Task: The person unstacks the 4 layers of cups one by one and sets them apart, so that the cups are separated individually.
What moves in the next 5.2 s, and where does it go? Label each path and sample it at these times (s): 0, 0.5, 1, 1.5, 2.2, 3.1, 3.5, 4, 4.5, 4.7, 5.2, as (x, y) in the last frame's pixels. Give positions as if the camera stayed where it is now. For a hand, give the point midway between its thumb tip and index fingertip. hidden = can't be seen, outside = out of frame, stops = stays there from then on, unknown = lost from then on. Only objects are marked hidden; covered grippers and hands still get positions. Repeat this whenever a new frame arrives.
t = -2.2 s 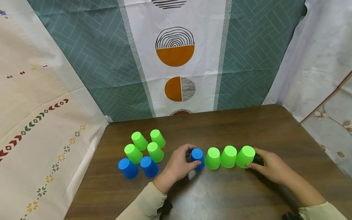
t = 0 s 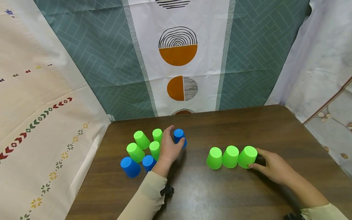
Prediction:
green plastic cup: (215, 158) (215, 158) (215, 158) (215, 157) (200, 153) (178, 151) stops
left hand: (177, 132) (187, 134) (212, 149) (219, 154) (202, 149) (178, 146) (178, 147) (178, 147) (182, 137) (201, 140) (227, 149)

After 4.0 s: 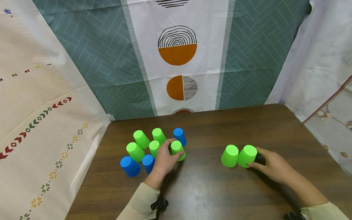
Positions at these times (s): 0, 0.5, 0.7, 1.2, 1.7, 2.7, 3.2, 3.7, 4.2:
green plastic cup: (230, 156) (230, 156) (230, 156) (230, 156) (230, 155) (215, 156) (190, 163) (175, 168) (175, 168)
left hand: (178, 146) (182, 136) (200, 139) (226, 149) (229, 154) (214, 154) (188, 161) (173, 165) (173, 166)

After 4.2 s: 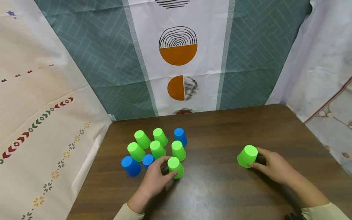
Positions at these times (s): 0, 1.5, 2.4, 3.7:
green plastic cup: (247, 156) (223, 157) (194, 167) (191, 170)
right hand: (248, 157) (223, 159) (194, 170) (190, 172)

